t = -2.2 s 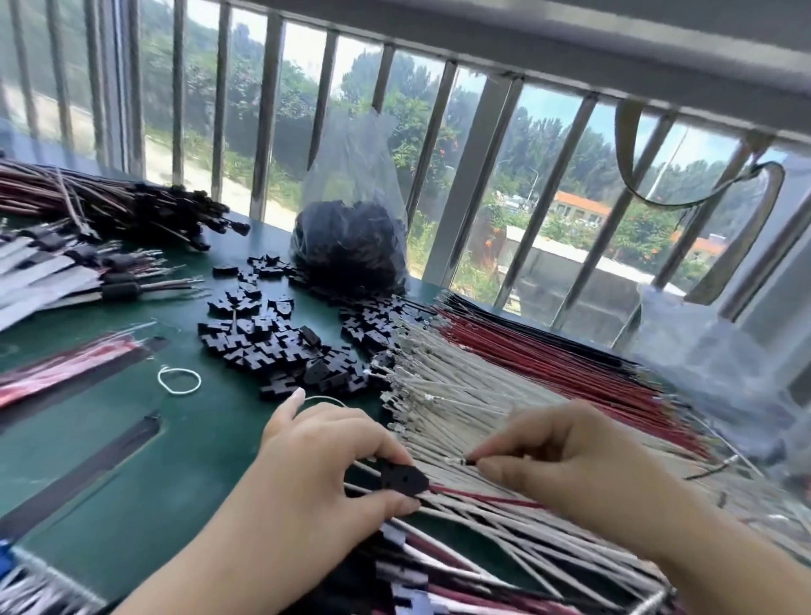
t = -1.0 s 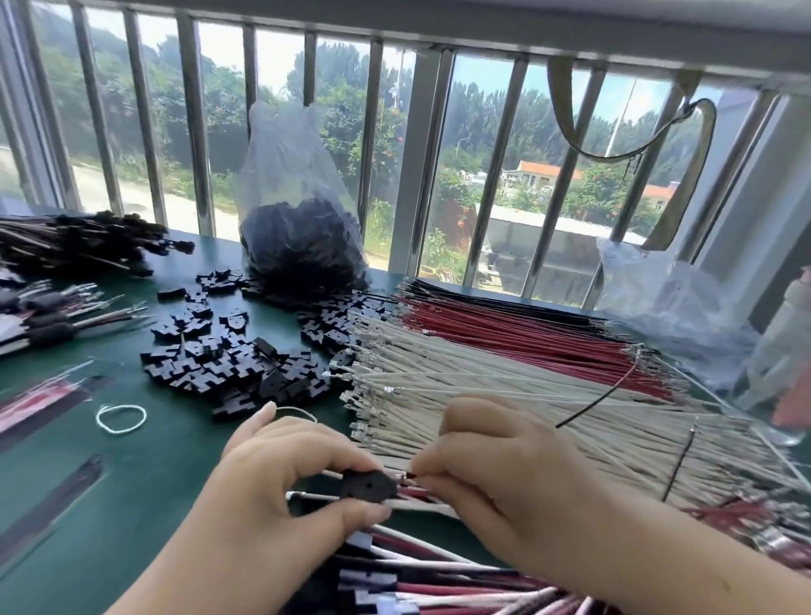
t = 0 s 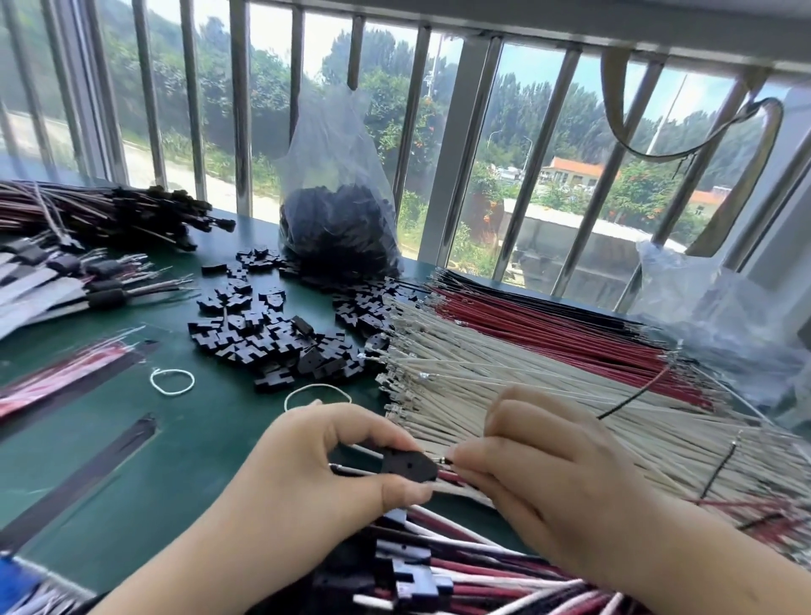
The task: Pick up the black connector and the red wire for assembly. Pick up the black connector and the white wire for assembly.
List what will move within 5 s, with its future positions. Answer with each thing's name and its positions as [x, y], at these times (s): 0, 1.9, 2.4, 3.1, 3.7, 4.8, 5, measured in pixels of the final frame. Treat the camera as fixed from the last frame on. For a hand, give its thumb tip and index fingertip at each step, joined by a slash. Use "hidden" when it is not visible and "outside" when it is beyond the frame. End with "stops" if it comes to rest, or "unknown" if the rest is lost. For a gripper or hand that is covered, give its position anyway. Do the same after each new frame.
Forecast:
black connector with red and white wires: [409, 465] [426, 455] [425, 462] hidden hidden hidden hidden
black wire: [608, 412] [617, 423] [622, 430] hidden hidden hidden hidden
black connector: hidden hidden hidden hidden hidden [338, 408] [358, 428]
left hand: [439, 515]/[440, 448] [465, 436]/[470, 422] [454, 500]/[442, 431] [324, 573]/[322, 517] [283, 364]/[297, 341] [359, 428]/[372, 392] [373, 454]/[381, 412]
right hand: [458, 445]/[453, 448] [445, 460]/[436, 455] [442, 460]/[457, 481] [481, 465]/[485, 484] [446, 495]/[428, 472] [456, 420]/[461, 428] [471, 407]/[448, 395]

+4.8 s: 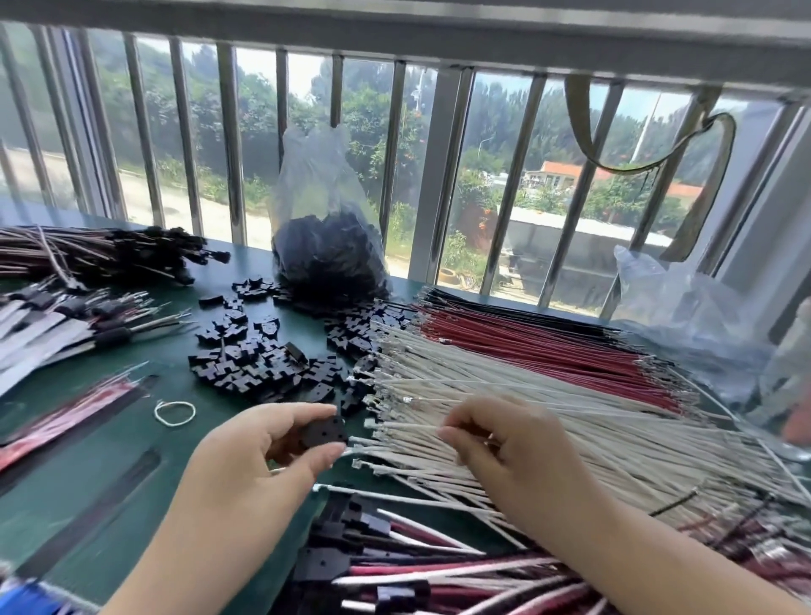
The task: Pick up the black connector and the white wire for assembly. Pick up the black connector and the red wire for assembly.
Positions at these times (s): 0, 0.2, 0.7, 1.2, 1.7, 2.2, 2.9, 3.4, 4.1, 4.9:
black connector: [322, 432] [341, 449] [347, 457] [363, 471] [377, 446] [384, 466] [378, 469] [387, 479] [380, 464] [382, 483]
white wire: [424, 429] [418, 421] [418, 401] [403, 473] [415, 454] [417, 470] [413, 476] [435, 477] [464, 478] [466, 481]
left hand: [343, 449]/[351, 416] [357, 472]/[361, 434] [396, 494]/[369, 446] [384, 510]/[373, 474] [382, 461]/[389, 428] [391, 482]/[394, 440] [379, 525]/[392, 457] [393, 524]/[402, 458] [388, 498]/[395, 450] [391, 531]/[401, 460]
right hand: [432, 436]/[436, 443] [444, 424]/[423, 415] [458, 427]/[422, 398] [413, 475]/[405, 470] [423, 461]/[415, 455] [420, 465]/[422, 477] [420, 476]/[415, 469] [399, 489]/[408, 509] [412, 486]/[409, 484] [411, 498]/[413, 499]

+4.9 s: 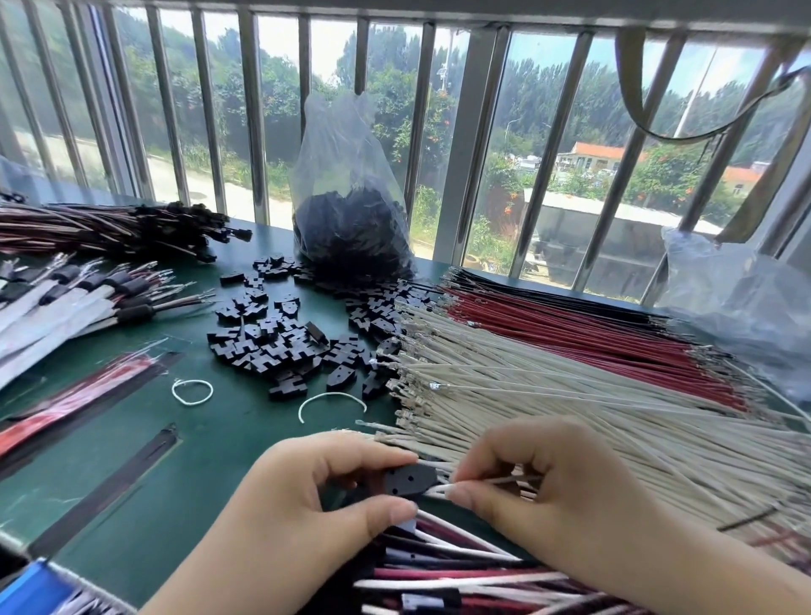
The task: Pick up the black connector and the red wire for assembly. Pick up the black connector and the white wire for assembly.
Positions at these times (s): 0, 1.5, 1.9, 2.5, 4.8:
white wire: [504, 481] [490, 478] [478, 476] hidden hidden
left hand: [420, 536]/[430, 454] [428, 517]/[436, 433] [420, 494]/[415, 464] unknown
right hand: [440, 497]/[444, 499] [444, 498]/[439, 469] [433, 494]/[429, 460] unknown

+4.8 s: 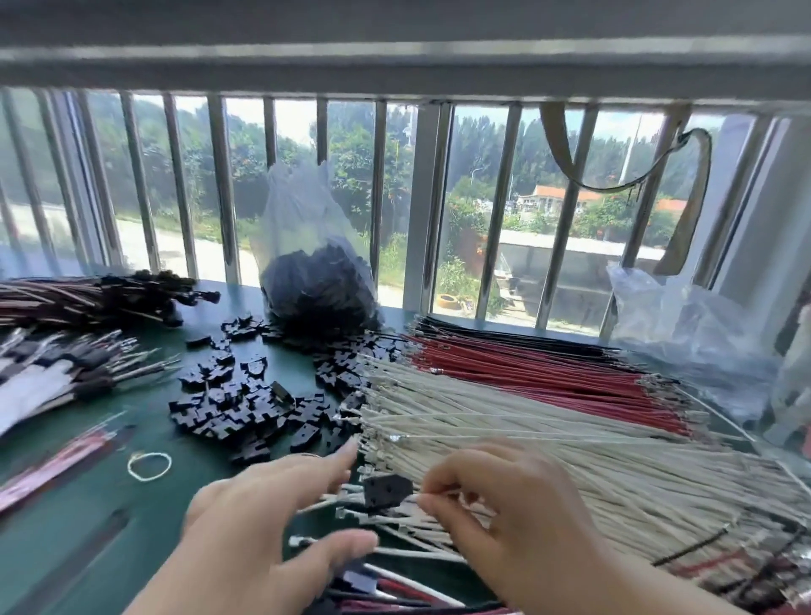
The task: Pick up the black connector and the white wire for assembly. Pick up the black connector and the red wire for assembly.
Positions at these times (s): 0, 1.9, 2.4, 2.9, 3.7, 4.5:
black connector: hidden hidden hidden hidden [385, 457] [379, 442]
red wire: hidden hidden hidden hidden [472, 449] [492, 441]

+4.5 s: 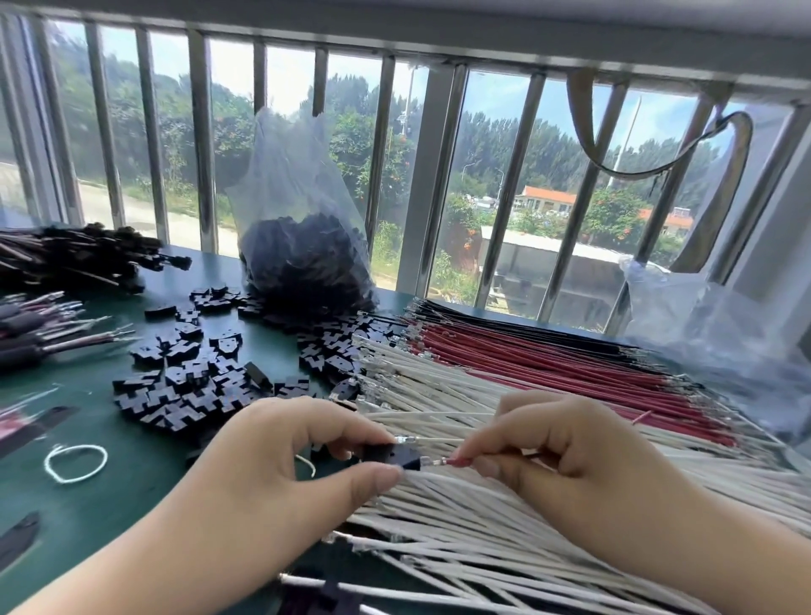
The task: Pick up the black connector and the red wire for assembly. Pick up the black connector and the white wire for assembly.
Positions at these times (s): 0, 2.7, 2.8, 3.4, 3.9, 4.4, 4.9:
red wire: [535, 458] [537, 435] [534, 429] [471, 462] [456, 470] [440, 466] [430, 472]
black wire: hidden [516, 302] [507, 307] [541, 437] [540, 451] [533, 459] [513, 458]
left hand: [419, 507]/[423, 429] [398, 482]/[415, 444] [401, 483]/[410, 422] [396, 504]/[403, 448] [400, 512]/[415, 449] [418, 534]/[408, 445] [424, 502]/[418, 456]
right hand: [462, 465]/[439, 470] [517, 313]/[493, 302] [505, 309]/[505, 320] [455, 455]/[451, 437] [450, 476]/[443, 465] [439, 483]/[438, 474] [427, 476]/[428, 477]

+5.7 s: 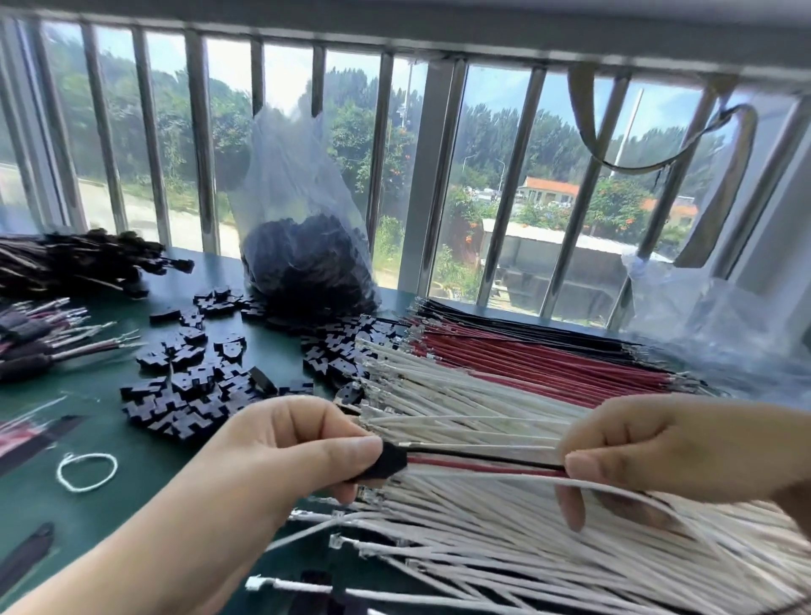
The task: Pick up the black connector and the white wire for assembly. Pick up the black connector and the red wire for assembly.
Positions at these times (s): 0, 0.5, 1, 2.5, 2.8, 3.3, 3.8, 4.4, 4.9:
black connector: [383, 460] [315, 566] outside outside outside outside outside hidden hidden
black connector: hidden hidden hidden [143, 470] [195, 506] [227, 506] [266, 512] [297, 536] [283, 575]
white wire: hidden hidden hidden [362, 535] [353, 528] [350, 513] [354, 519] [371, 539] [364, 562]

